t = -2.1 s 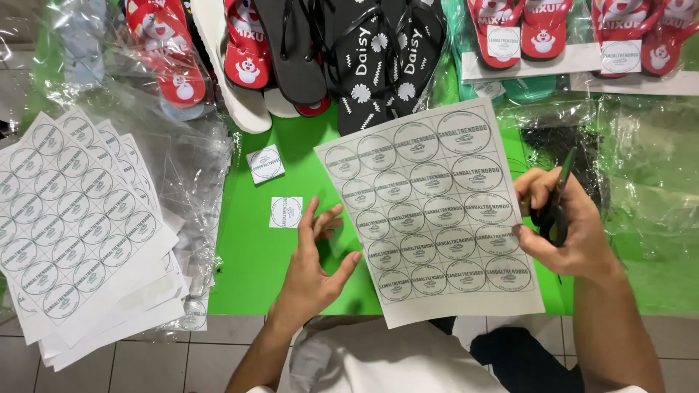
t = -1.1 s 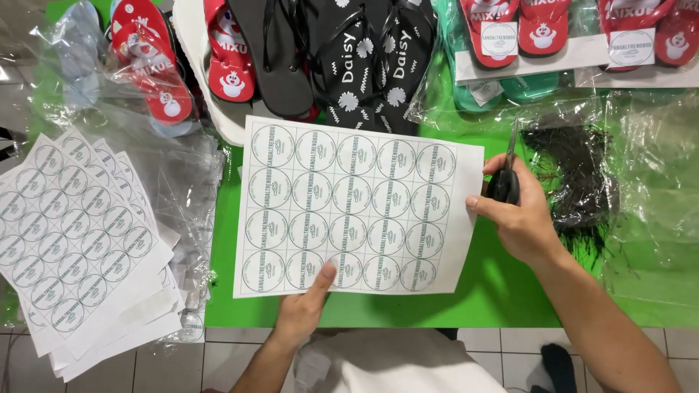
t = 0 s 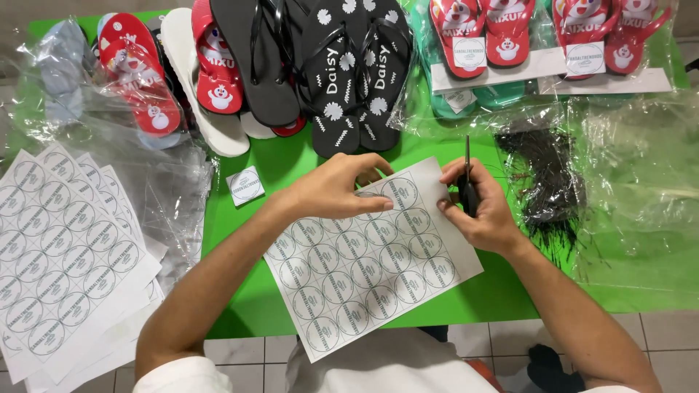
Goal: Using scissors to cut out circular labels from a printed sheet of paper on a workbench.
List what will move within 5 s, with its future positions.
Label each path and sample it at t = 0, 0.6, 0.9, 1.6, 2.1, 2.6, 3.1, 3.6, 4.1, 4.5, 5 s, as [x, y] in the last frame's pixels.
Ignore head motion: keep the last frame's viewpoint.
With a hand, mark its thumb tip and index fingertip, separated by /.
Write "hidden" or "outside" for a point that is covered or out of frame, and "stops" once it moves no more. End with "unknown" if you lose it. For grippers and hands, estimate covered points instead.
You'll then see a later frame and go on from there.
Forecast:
printed sheet of circular labels: [371, 257] [337, 234] [334, 230] [324, 226] stops
black-handled scissors: [467, 181] [480, 163] [464, 174] [455, 197] [457, 217] stops
left hand: [388, 205]/[391, 176] [325, 174]/[320, 175] [320, 173]/[317, 171] [319, 174]/[320, 167] [314, 176]/[316, 167] [313, 174]/[310, 167] [315, 175]/[314, 168] stops
right hand: [440, 202]/[445, 182] [469, 168]/[452, 152] [455, 187]/[441, 169] [458, 214]/[439, 196] [455, 240]/[443, 221] [449, 245]/[442, 222] stops

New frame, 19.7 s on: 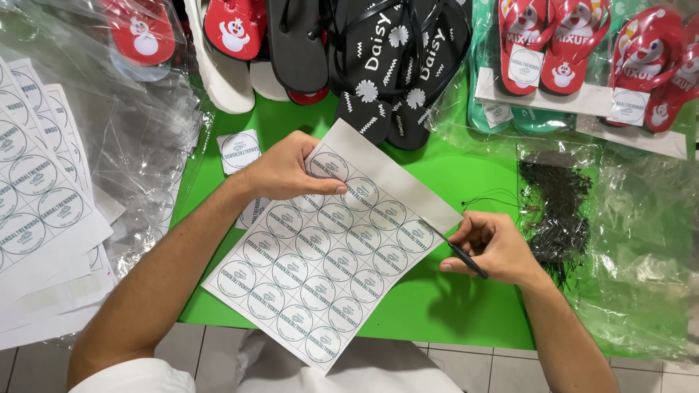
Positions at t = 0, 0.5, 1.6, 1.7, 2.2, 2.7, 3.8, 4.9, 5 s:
right hand: [445, 269]/[451, 244] [447, 269]/[453, 245] [445, 269]/[452, 244] [445, 269]/[451, 245] [444, 268]/[450, 243] [444, 268]/[450, 243] [443, 268]/[449, 243] [438, 270]/[437, 233] [440, 270]/[437, 238]

